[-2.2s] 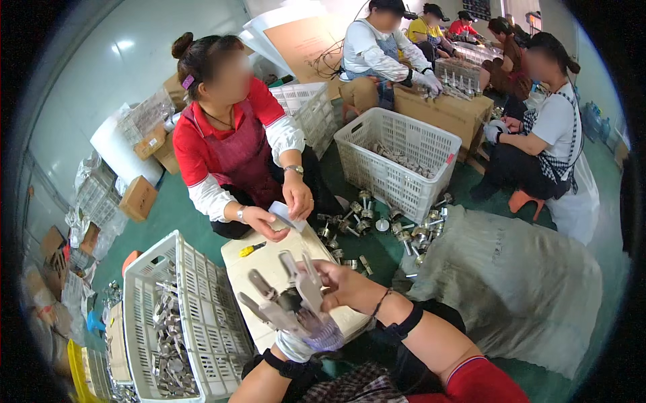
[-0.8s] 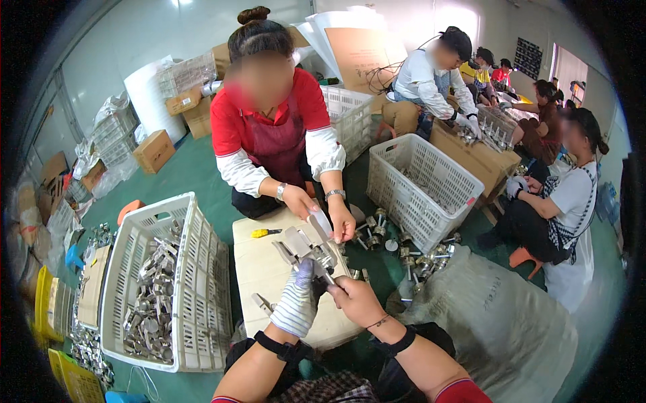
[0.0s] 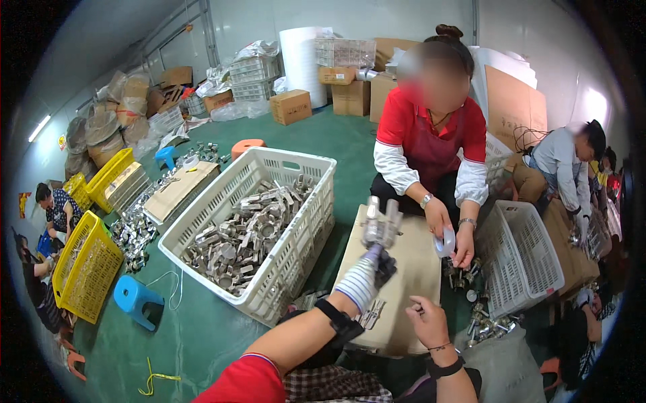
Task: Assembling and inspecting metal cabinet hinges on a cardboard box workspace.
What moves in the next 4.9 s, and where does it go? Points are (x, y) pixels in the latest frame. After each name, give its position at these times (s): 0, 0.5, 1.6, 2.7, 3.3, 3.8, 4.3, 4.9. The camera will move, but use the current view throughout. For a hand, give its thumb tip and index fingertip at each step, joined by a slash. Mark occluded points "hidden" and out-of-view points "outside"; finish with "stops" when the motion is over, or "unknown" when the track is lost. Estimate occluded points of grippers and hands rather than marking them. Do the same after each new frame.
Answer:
flat metal hinge: (357, 289) (357, 289) (357, 289) (357, 289) (357, 289) (357, 289) (360, 288) (380, 286)
left hand: (377, 245)/(383, 249) (383, 231)/(395, 247) (447, 256)/(448, 270) (419, 346)/(422, 355) (417, 350)/(418, 352) (417, 354)/(419, 356) (426, 364)/(428, 365) (426, 364)/(428, 365)
right hand: (408, 312)/(413, 300) (423, 302)/(422, 299) (490, 302)/(483, 301) (499, 316)/(492, 314) (488, 317)/(482, 315) (425, 335)/(425, 324) (349, 330)/(339, 306) (382, 311)/(384, 297)

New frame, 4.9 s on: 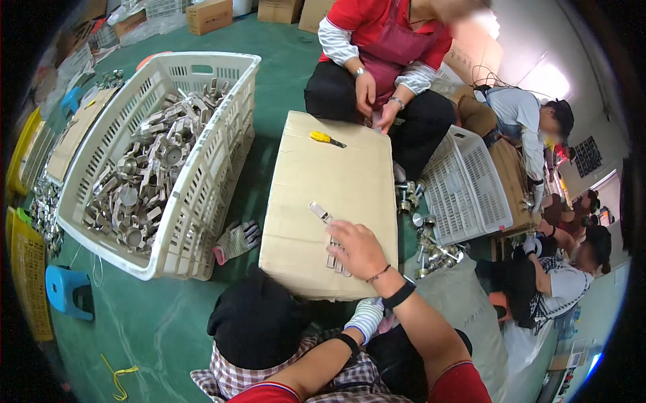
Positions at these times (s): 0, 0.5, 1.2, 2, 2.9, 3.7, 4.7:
flat metal hinge: (325, 217) (319, 218) (439, 262) (391, 268) (384, 269) (383, 269) (389, 272)
flat metal hinge: (362, 265) (362, 265) (362, 265) (362, 265) (362, 265) (362, 265) (358, 252)
left hand: (384, 302)/(384, 300) (385, 305)/(385, 300) (382, 292)/(382, 292) (384, 293)/(383, 291) (382, 293)/(378, 288) (382, 294)/(380, 290) (373, 301)/(375, 301)
right hand: (333, 250)/(333, 231) (319, 221)/(324, 213) (452, 257)/(444, 255) (400, 263)/(397, 265) (393, 263)/(390, 267) (394, 263)/(391, 266) (350, 257)/(357, 253)

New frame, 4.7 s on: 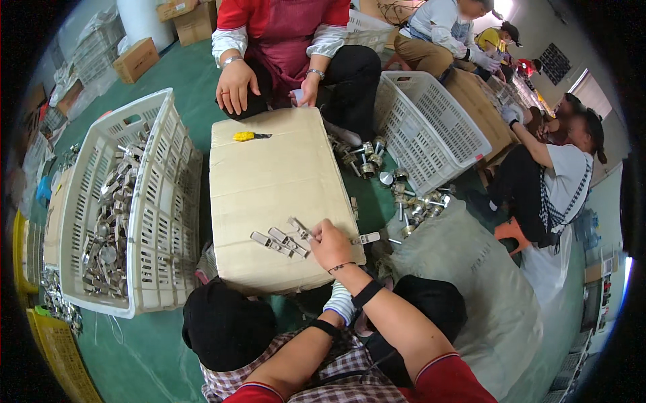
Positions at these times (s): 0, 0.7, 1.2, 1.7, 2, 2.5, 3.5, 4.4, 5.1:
flat metal hinge: (304, 232) (358, 222) stops
flat metal hinge: (289, 242) (289, 242) (289, 242) (289, 242) (289, 242) (289, 242) (331, 194) (350, 210) (348, 211)
right hand: (311, 239)/(317, 233) (367, 218)/(366, 213) (364, 220)/(363, 217) (363, 220)/(362, 217) (363, 222)/(363, 220) (359, 215)/(361, 204) (333, 192)/(334, 181) (357, 206)/(359, 202) (356, 207)/(357, 205)

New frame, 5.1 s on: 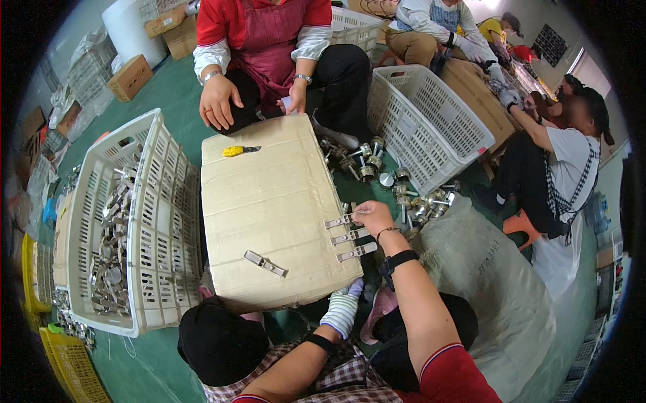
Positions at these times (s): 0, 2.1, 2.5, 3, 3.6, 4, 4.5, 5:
flat metal hinge: (265, 264) (347, 196) (345, 202) (344, 204) (343, 204) (343, 204) (349, 205) hidden
right hand: (353, 215)/(354, 213) (355, 191)/(358, 187) (350, 196)/(352, 194) (351, 198)/(352, 195) (350, 200)/(351, 197) (350, 200)/(352, 197) (352, 202)/(354, 202) (309, 229)/(321, 197)

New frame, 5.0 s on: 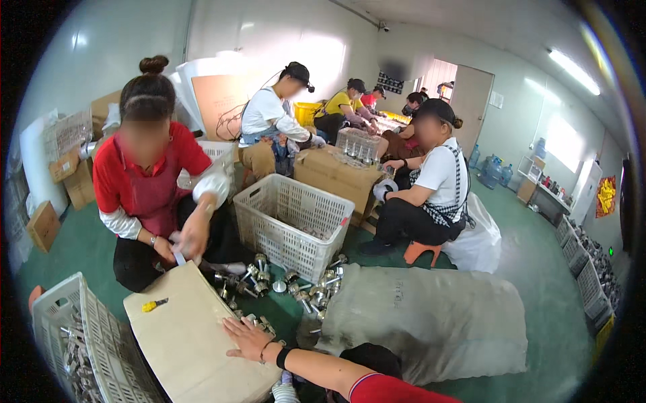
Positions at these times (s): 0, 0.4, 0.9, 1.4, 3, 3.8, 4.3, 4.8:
flat metal hinge: hidden hidden (186, 325) (186, 325) (237, 313) stops
left hand: (287, 368)/(285, 365) (284, 370)/(284, 369) (293, 368)/(296, 364) (297, 367)/(299, 360) (296, 372)/(294, 368) stops
right hand: (228, 351)/(225, 324) (230, 353)/(226, 324) (235, 349)/(231, 323) (197, 323)/(187, 318) (243, 305)/(241, 305) (242, 307)/(242, 307) (238, 305)/(233, 300) (199, 333)/(200, 325)

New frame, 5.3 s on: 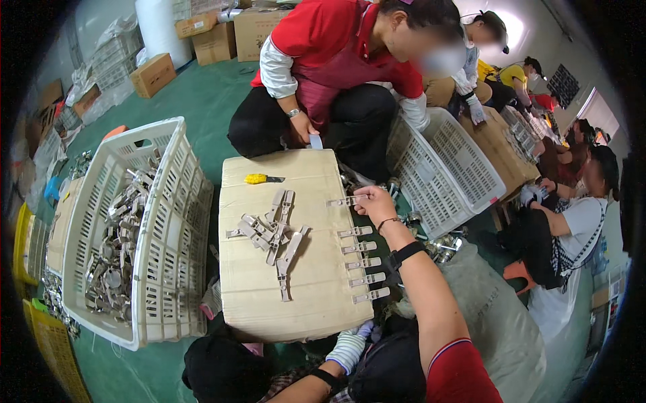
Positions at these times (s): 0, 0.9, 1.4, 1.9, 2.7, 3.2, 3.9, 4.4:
flat metal hinge: (348, 201) (349, 217) stops
right hand: (357, 198)/(354, 195) (357, 213)/(357, 210) (357, 212)/(357, 211) (356, 213)/(357, 210) (356, 214)/(356, 212) (352, 209)/(356, 195) (320, 241)/(334, 213) (407, 244)/(407, 237)

